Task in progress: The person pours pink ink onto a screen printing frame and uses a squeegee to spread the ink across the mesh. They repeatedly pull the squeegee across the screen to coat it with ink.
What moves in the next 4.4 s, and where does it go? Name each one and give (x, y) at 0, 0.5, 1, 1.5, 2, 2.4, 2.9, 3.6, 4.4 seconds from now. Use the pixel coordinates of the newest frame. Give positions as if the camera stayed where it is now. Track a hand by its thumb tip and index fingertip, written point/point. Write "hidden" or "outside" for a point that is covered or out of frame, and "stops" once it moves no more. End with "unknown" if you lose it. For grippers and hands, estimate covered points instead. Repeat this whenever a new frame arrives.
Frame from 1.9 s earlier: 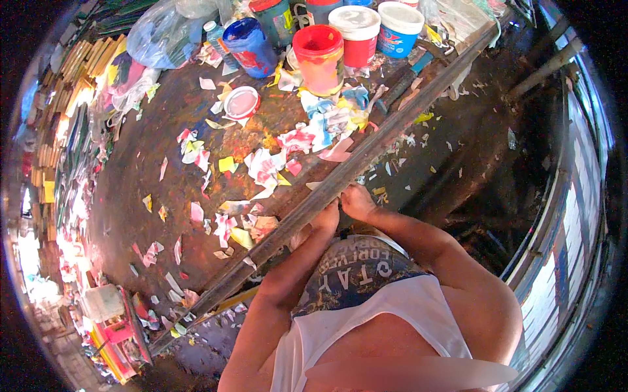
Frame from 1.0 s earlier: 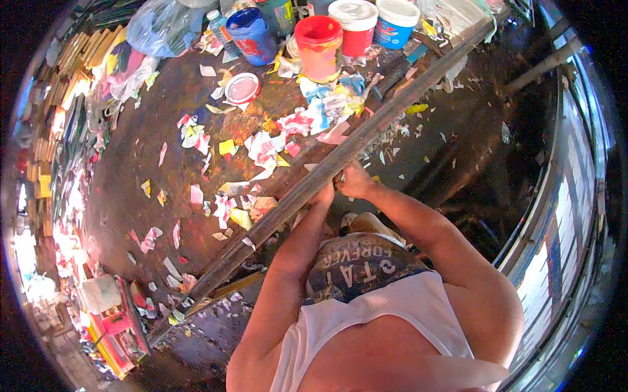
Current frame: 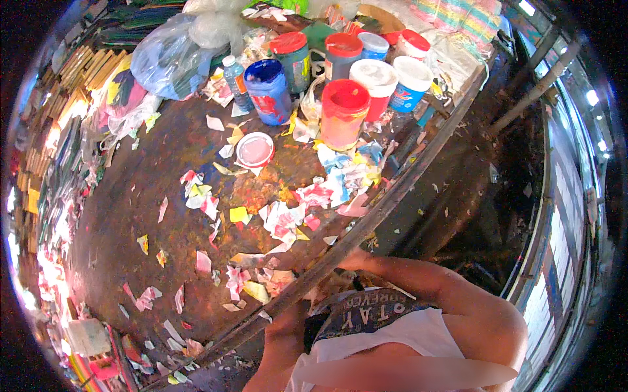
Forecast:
left hand: (318, 246)/(307, 238) (319, 240)/(307, 231) (320, 243)/(306, 232) (322, 256)/(307, 242) (330, 303)/(321, 286) (277, 373)/(279, 350) (222, 391)/(211, 374) outside outside/(177, 381)
right hand: (325, 265)/(321, 253) (333, 247)/(329, 237) (340, 227)/(334, 217) (372, 259)/(370, 238) (387, 284)/(382, 270) (322, 310)/(311, 304) (218, 343)/(206, 342) (164, 381)/(159, 383) (200, 388)/(194, 387)

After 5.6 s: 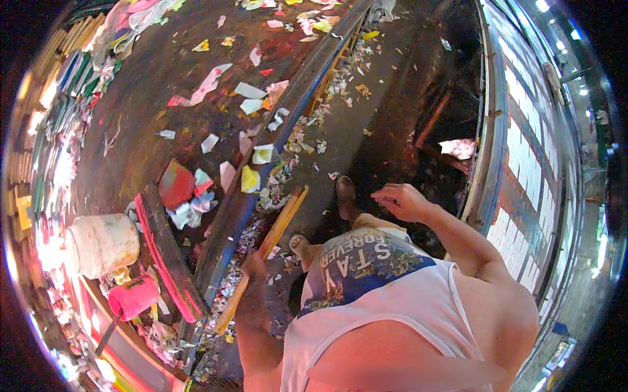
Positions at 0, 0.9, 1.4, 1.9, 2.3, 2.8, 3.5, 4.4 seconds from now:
yellow-edged wooden screen frame: (263, 257) (379, 154) (378, 134) (349, 140) (335, 139) (318, 127) (324, 125) (316, 99)
left hand: (265, 262)/(256, 254) (370, 160)/(371, 148) (369, 129)/(378, 119) (346, 131)/(354, 123) (331, 122)/(330, 120) (347, 119)/(312, 110) (336, 109)/(305, 108) (322, 83)/(318, 88)
right hand: (383, 202)/(374, 197) (468, 126)/(458, 127) (465, 141)/(456, 144) (425, 161)/(420, 163) (399, 162)/(392, 162) (361, 136)/(354, 136) (364, 131)/(356, 133) (322, 84)/(316, 85)

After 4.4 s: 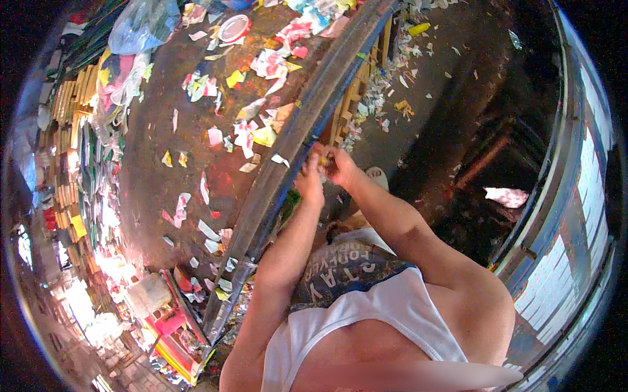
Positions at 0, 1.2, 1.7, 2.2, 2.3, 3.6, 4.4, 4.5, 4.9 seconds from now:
pink ink jar: (165, 324) (165, 324) (165, 324) (165, 324) (165, 324) (161, 323) (169, 366) (171, 367) (176, 369)
long metal spatula: (154, 343) (154, 343) (154, 343) (154, 343) (154, 343) (141, 340) (167, 391) stops
left hand: (315, 155)/(315, 156) (330, 220)/(317, 211) (293, 309)/(287, 307) (276, 346)/(273, 346) (270, 349)/(266, 350) (175, 321)/(161, 308) (175, 365)/(162, 365) (177, 366)/(164, 365) (177, 370)/(167, 368)
right hand: (321, 147)/(314, 149) (350, 91)/(339, 100) (340, 140)/(333, 153) (232, 323)/(226, 321) (219, 327)/(213, 327) (157, 366)/(147, 363) (171, 368)/(167, 368) (174, 366)/(170, 367) (177, 365)/(173, 367)

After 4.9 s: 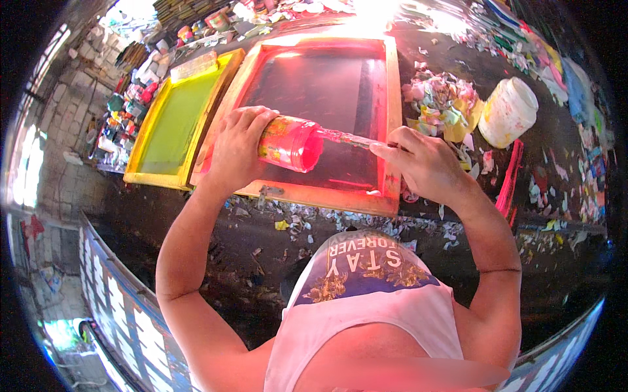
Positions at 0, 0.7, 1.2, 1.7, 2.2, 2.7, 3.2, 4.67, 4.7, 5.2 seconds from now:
pink ink jar: (290, 143) (330, 141) (334, 144) (339, 155) (294, 154) (236, 150) (209, 150) (256, 151) (259, 152) (301, 155)
long metal spatula: (351, 139) (415, 156) (426, 164) (425, 175) (342, 179) (249, 175) (211, 167) (281, 172) (285, 172) (368, 187)
left hand: (264, 146)/(275, 113) (300, 136)/(327, 106) (305, 136)/(333, 109) (309, 147)/(339, 121) (270, 145)/(291, 125) (219, 142)/(234, 125) (191, 147)/(202, 128) (234, 145)/(257, 126) (237, 146)/(260, 126) (275, 146)/(305, 127)
right hand: (395, 161)/(375, 145) (409, 182)/(399, 164) (420, 184)/(410, 170) (427, 195)/(419, 181) (393, 199)/(381, 188) (326, 196)/(309, 181) (262, 177)/(245, 162) (333, 190)/(322, 174) (337, 192)/(326, 176) (395, 201)/(381, 186)

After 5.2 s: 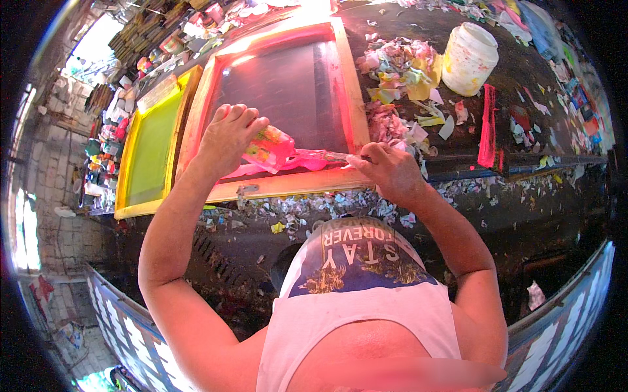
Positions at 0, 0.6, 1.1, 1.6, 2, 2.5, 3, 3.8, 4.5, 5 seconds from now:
pink ink jar: (268, 148) (308, 143) (276, 142) (229, 132) (204, 137) (186, 151) (201, 144) (250, 117) (394, 70) (401, 86)
long metal spatula: (329, 156) (371, 154) (328, 139) (272, 134) (265, 149) (278, 154) (280, 134) (285, 85) (409, 19) (429, 52)
left hand: (241, 146)/(264, 120) (276, 133)/(297, 110) (255, 153)/(266, 114) (207, 140)/(212, 109) (196, 145)/(191, 121) (177, 156)/(175, 135) (196, 152)/(191, 128) (251, 151)/(247, 108) (408, 96)/(389, 68) (410, 107)/(386, 83)
right hand: (371, 171)/(352, 158) (423, 171)/(405, 158) (368, 160)/(350, 144) (312, 153)/(295, 134) (307, 157)/(291, 147) (338, 140)/(317, 139) (347, 131)/(323, 125) (358, 58)/(320, 49) (517, 101)/(522, 81) (496, 132)/(506, 131)

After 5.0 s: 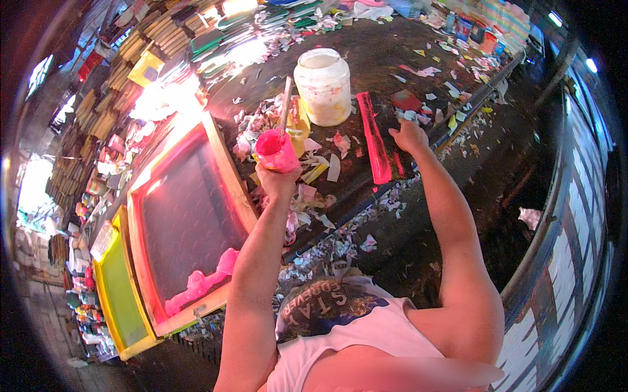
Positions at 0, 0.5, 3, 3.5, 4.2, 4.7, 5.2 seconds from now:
wooden squeegee with pink blade: (381, 138) (390, 121) (210, 286) (220, 288) (214, 296) (188, 341) outside
pink-edged wooden screen frame: (191, 220) (191, 220) (191, 220) (196, 225) (191, 225) (148, 266) (142, 376)
left hand: (297, 165)/(268, 155) (251, 177)/(236, 176) (76, 359)/(65, 333) (148, 268)/(136, 265) (141, 269)/(134, 265) (118, 326)/(113, 324) outside
right hand: (391, 131)/(401, 122) (405, 117)/(408, 115) (207, 296)/(197, 291) (262, 219)/(263, 201) (280, 194)/(288, 181) (225, 194)/(219, 186) (124, 303)/(120, 297)

